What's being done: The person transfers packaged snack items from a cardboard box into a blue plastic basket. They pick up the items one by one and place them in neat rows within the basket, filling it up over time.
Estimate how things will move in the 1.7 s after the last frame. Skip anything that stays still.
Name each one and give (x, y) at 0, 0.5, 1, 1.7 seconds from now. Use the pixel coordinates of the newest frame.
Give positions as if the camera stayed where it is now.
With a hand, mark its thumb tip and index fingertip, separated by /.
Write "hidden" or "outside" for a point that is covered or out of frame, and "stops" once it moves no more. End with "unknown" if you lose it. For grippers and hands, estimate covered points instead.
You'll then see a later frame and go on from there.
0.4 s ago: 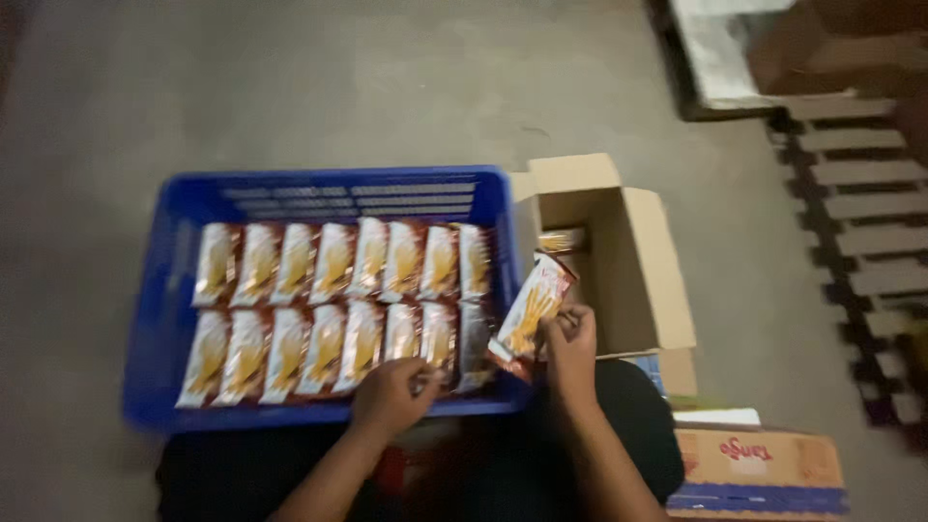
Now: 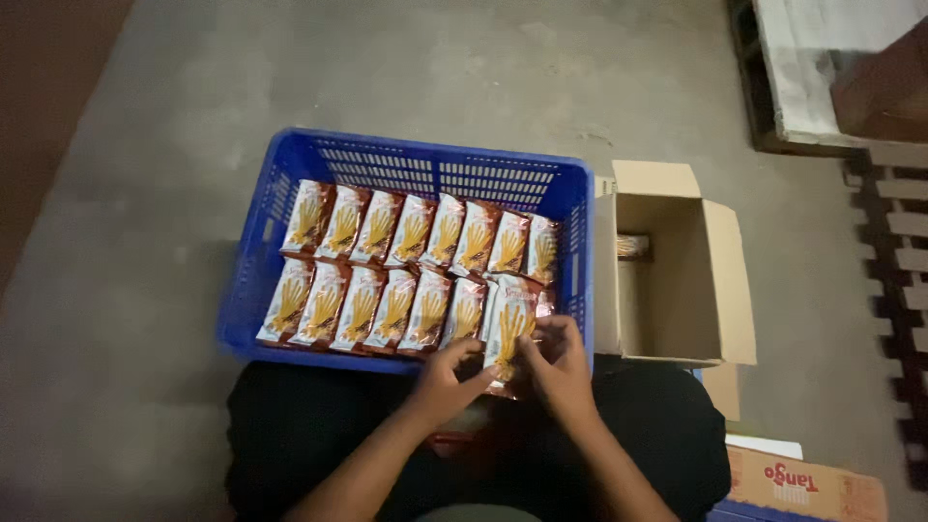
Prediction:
white and brown snack packet: (512, 332) (478, 261) (509, 240) (510, 243)
left hand: (495, 370)/(487, 352) (472, 298)/(463, 289) (488, 264)/(489, 254) (511, 259)/(519, 230)
right hand: (519, 338)/(536, 322) (534, 364)/(530, 346) stops

